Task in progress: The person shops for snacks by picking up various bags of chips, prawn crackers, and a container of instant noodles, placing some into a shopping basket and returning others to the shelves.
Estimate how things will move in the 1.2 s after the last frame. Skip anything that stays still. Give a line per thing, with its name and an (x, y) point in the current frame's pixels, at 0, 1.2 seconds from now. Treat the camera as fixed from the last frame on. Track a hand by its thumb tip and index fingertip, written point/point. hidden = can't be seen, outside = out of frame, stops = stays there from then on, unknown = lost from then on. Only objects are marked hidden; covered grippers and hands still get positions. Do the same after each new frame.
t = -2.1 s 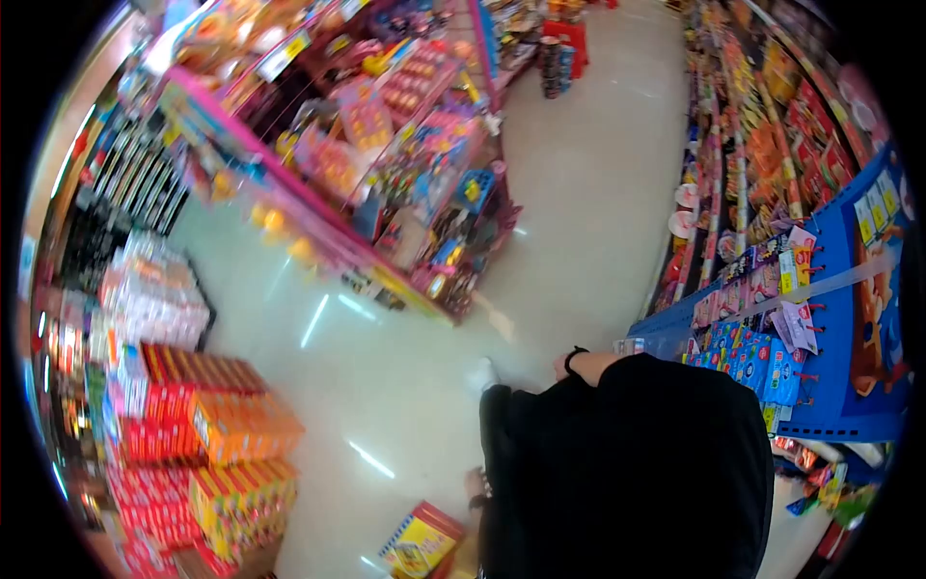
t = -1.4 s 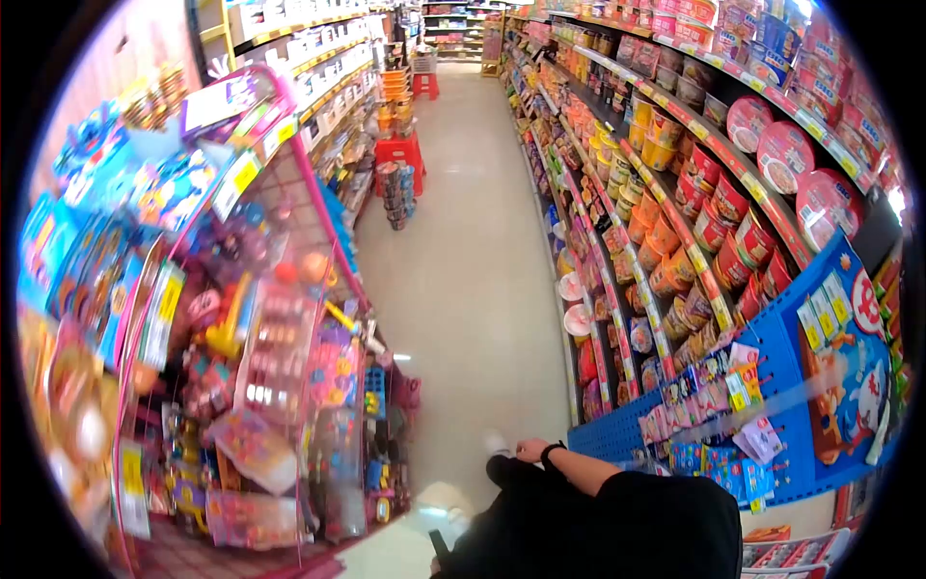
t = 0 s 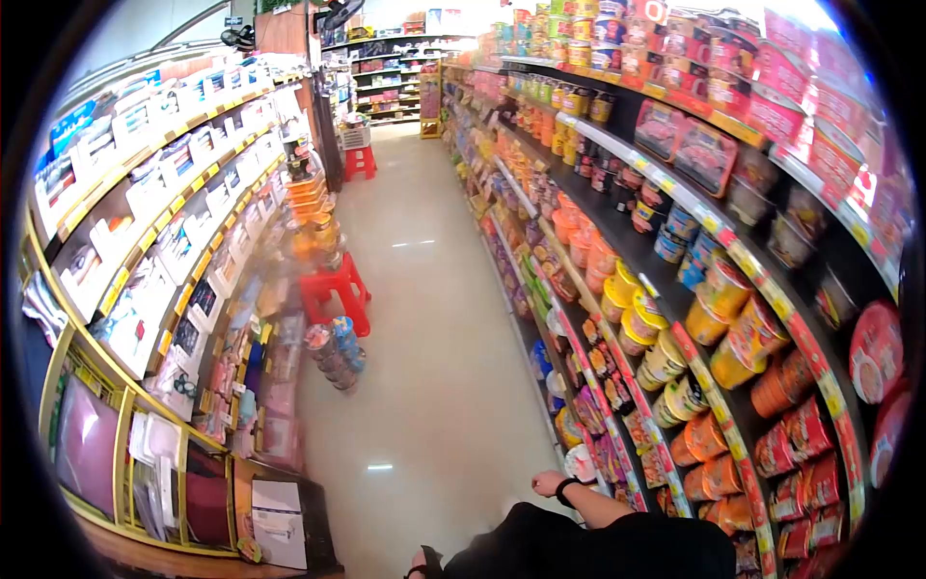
left hand: (440, 550)/(435, 556) (391, 357)/(392, 360)
right hand: (536, 487)/(533, 486) (504, 365)/(507, 366)

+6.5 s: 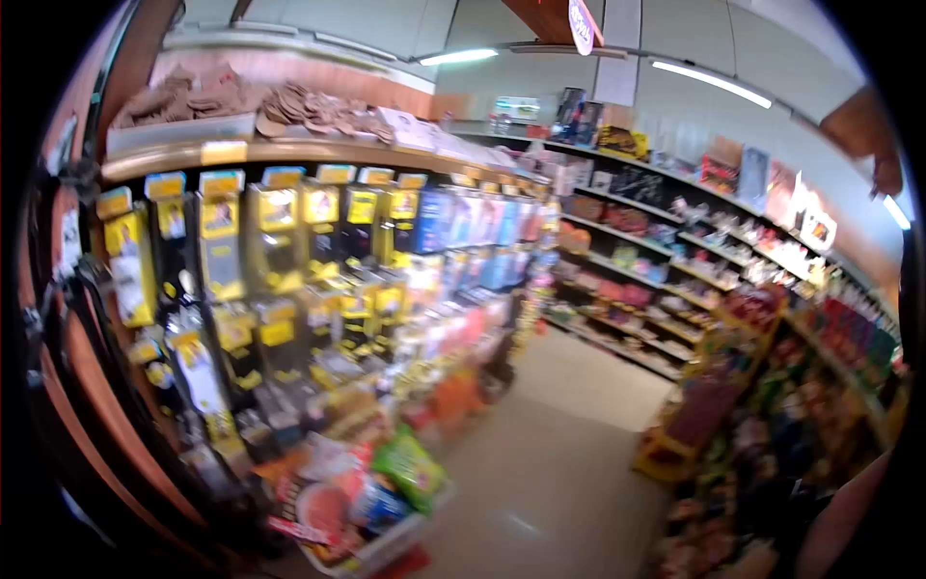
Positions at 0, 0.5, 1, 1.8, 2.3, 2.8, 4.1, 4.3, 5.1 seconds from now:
white Hello Kitty snack bag: (342, 463) (342, 463) (342, 463) (331, 454) (346, 503) outside hidden hidden hidden

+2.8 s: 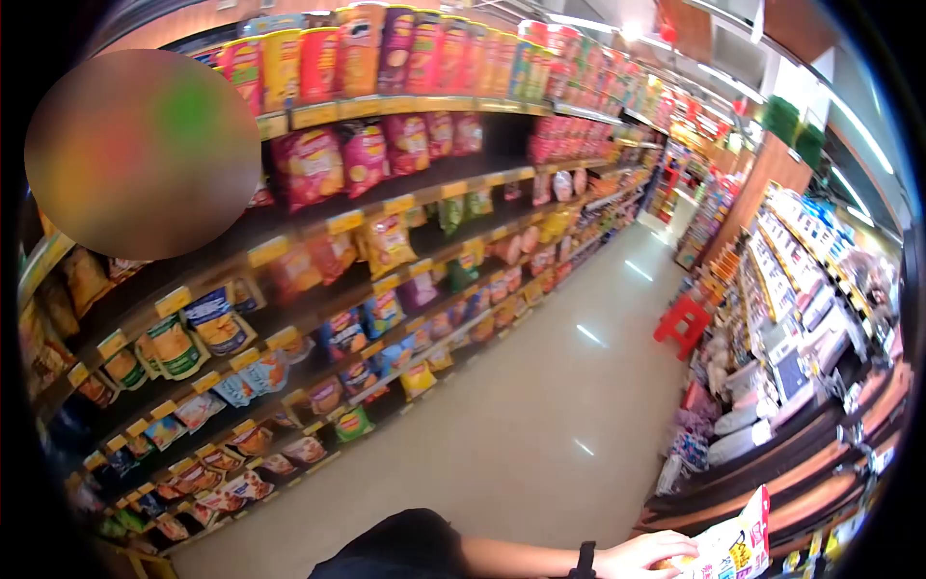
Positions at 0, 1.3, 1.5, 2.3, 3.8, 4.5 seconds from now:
white Hello Kitty snack bag: (728, 547) (314, 243) (287, 216) (243, 194) hidden hidden
left hand: (675, 574)/(692, 555) (312, 296)/(286, 267) (283, 270)/(260, 242) (223, 199)/(216, 187) (459, 424)/(461, 424) outside
right hand: outside/(712, 575) (350, 252)/(349, 237) (324, 216)/(319, 204) (250, 185)/(260, 169) (502, 484)/(514, 476) outside

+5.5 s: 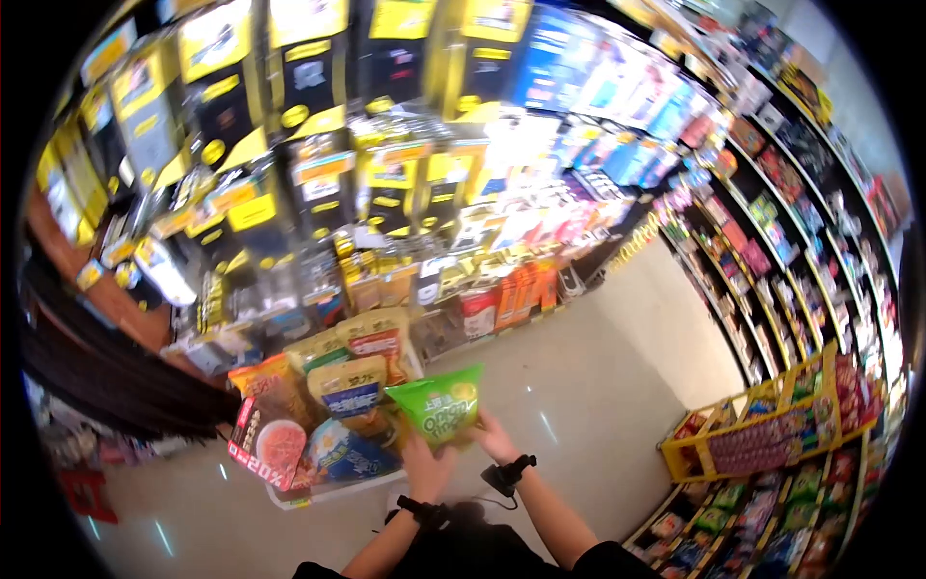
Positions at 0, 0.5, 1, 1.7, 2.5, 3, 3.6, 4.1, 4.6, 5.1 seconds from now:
green onion rings bag: (438, 407) (651, 427) (710, 454) (762, 463) (795, 506) (792, 512) stops
left hand: (449, 446)/(422, 425) (649, 455)/(637, 429) (697, 455)/(699, 437) (763, 450)/(764, 448) (799, 495)/(801, 497) (796, 503)/(798, 505) (792, 508)/(794, 508) (795, 488)/(799, 491) (802, 484)/(803, 490) (777, 499)/(777, 506)
right hand: (464, 430)/(463, 403) (642, 454)/(650, 437) (711, 469)/(712, 472) (762, 471)/(759, 477) (794, 510)/(793, 518) (794, 515)/(791, 521) (791, 516)/(788, 525) (796, 510)/(796, 523) (795, 507)/(798, 509) (761, 503)/(759, 508)

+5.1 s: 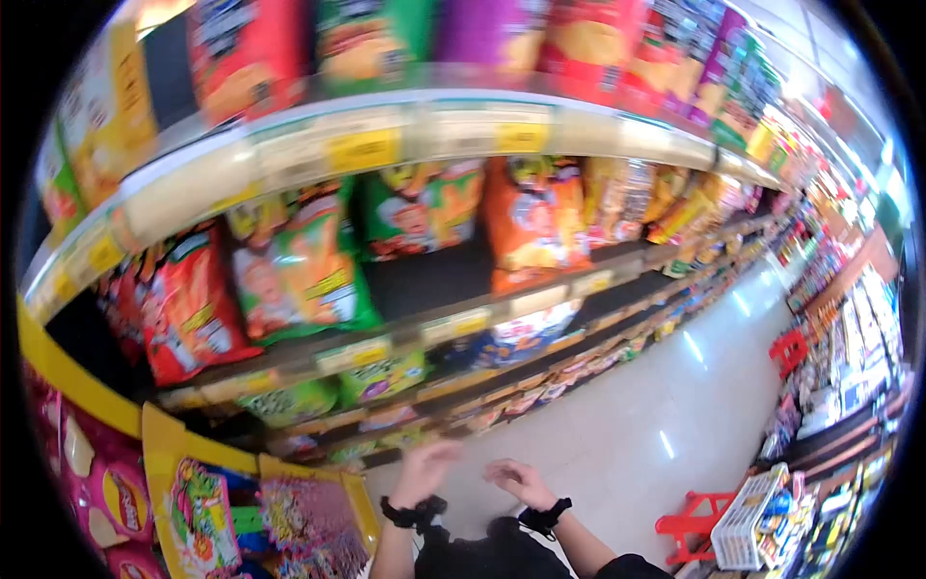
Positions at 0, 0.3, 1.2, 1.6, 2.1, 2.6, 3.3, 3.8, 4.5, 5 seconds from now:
blue and white snack bag: hidden hidden (781, 501) (781, 501) (781, 501) (783, 500) (770, 507) (795, 513) (795, 390) (721, 348)
left hand: (442, 459)/(459, 446) (586, 469)/(604, 463) (707, 466)/(712, 469) (734, 453)/(738, 457) (757, 450)/(759, 455) (780, 477)/(778, 478) (771, 497)/(769, 496) (789, 504)/(794, 500) (786, 403)/(792, 384) (727, 379)/(720, 360)
right hand: (498, 478)/(489, 465) (596, 473)/(594, 462) (717, 507)/(715, 504) (745, 496)/(742, 494) (767, 484)/(769, 482) (785, 498)/(783, 510) (780, 503)/(777, 517) (793, 502)/(793, 510) (799, 392)/(797, 389) (728, 369)/(726, 349)

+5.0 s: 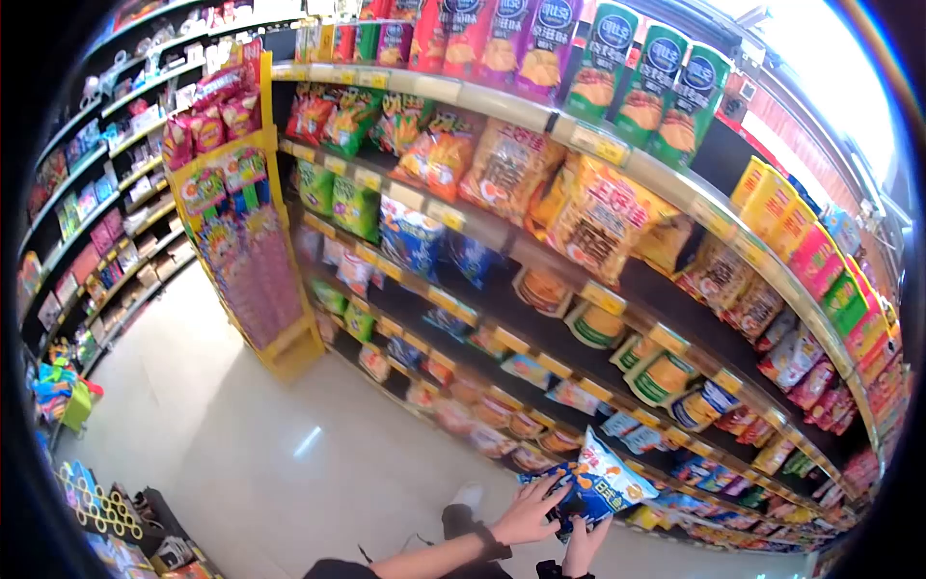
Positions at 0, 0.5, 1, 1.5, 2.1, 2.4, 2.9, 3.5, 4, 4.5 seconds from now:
blue and white snack bag: (596, 485) (506, 322) (483, 278) (479, 285) (473, 276) (473, 276) (473, 276) hidden hidden hidden
left hand: (559, 516)/(568, 478) (482, 362)/(481, 322) (473, 294)/(470, 258) (454, 296)/(452, 269) (456, 329)/(460, 323) (460, 369)/(468, 370) (482, 428)/(485, 433) (507, 560)/(507, 564) outside outside
right hand: (576, 513)/(604, 499) (500, 352)/(520, 342) (492, 286)/(504, 278) (485, 289)/(499, 285) (478, 308)/(513, 298) (482, 380)/(510, 381) (491, 473)/(516, 477) outside outside outside

